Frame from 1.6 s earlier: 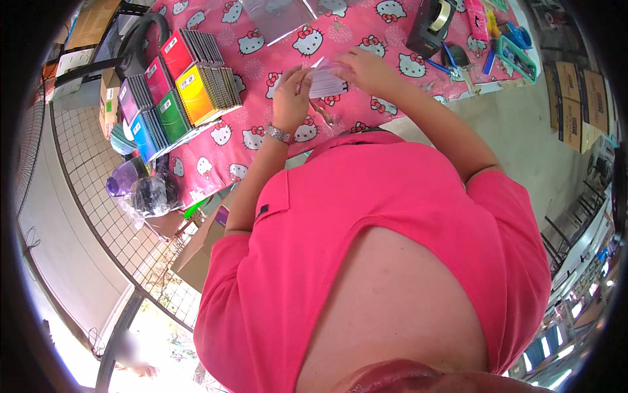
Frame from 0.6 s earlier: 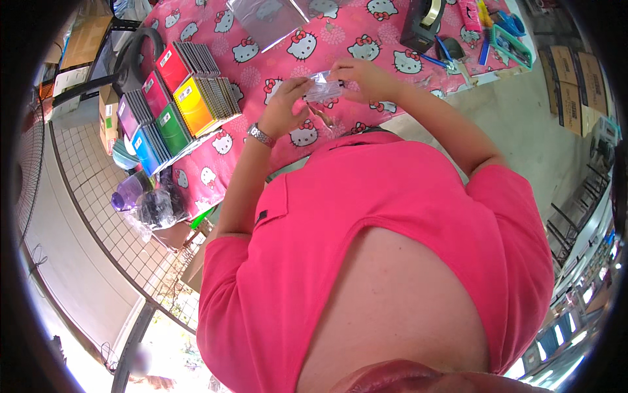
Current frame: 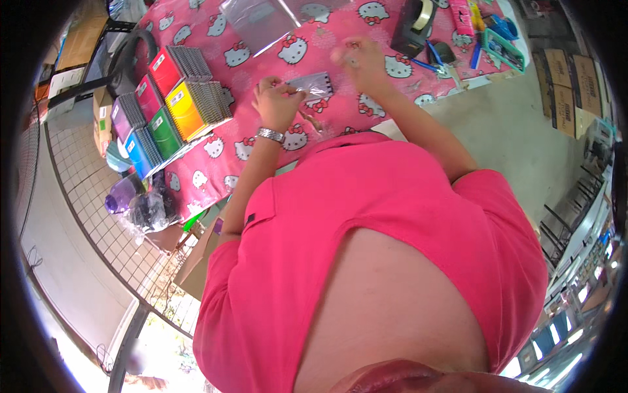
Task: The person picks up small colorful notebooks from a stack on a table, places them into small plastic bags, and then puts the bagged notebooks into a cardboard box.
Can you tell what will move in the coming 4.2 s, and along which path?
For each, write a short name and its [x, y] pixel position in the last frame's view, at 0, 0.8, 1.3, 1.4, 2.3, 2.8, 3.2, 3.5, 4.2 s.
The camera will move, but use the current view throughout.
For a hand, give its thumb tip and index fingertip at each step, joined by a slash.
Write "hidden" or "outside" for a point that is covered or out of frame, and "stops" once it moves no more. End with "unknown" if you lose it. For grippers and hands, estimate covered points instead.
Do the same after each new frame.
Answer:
plastic-bagged bundle of notebooks: [311, 87] [313, 89] [320, 83] [317, 83] [283, 240] hidden hidden hidden hidden
left hand: [301, 95]/[291, 94] [302, 92]/[294, 81] [314, 99]/[306, 75] [321, 103]/[303, 75] [272, 235]/[278, 234] [285, 226]/[290, 226] [228, 282]/[232, 279] [109, 236]/[106, 228] [124, 131]/[110, 126]
right hand: [340, 59]/[345, 54] [308, 70]/[318, 64] [334, 75]/[325, 64] [333, 83]/[322, 67] [224, 158]/[217, 159] [222, 133]/[217, 130] [154, 87]/[156, 81] [142, 86]/[144, 81] [124, 134]/[124, 116]

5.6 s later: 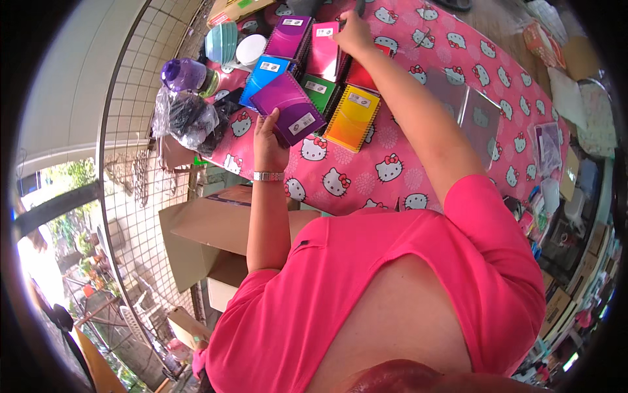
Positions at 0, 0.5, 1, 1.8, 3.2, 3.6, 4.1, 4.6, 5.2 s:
purple spiral notebook: [287, 108] hidden hidden hidden hidden hidden [411, 163] [414, 182] hidden
pink spiral notebook: [325, 49] [316, 135] [324, 172] [322, 183] hidden hidden [412, 171] [412, 185] hidden
red spiral notebook: [365, 71] [365, 71] [369, 58] [338, 213] [357, 227] [358, 231] [409, 172] [404, 185] hidden
yellow spiral notebook: [352, 117] [352, 117] [352, 117] [353, 104] [340, 237] [348, 235] [413, 182] [410, 192] hidden
green spiral notebook: [318, 93] [318, 93] [318, 93] [318, 93] [327, 206] [347, 214] [410, 183] [406, 194] hidden
blue spiral notebook: [262, 79] [262, 79] [262, 79] [262, 79] [262, 89] [331, 200] [411, 192] [403, 197] hidden
left hand: [275, 110]/[274, 105] [291, 145]/[304, 134] [307, 163]/[313, 155] [314, 199]/[327, 188] [316, 201]/[323, 192] [295, 190]/[328, 179] [403, 204]/[403, 171] [400, 197]/[408, 172] [388, 188]/[396, 182]
right hand: [328, 33]/[341, 16] [304, 167]/[291, 160] [372, 63]/[382, 59] [352, 95]/[361, 77] [275, 83]/[295, 71] [331, 184]/[306, 179] [409, 205]/[423, 171] [403, 198]/[422, 177] [403, 199]/[422, 179]

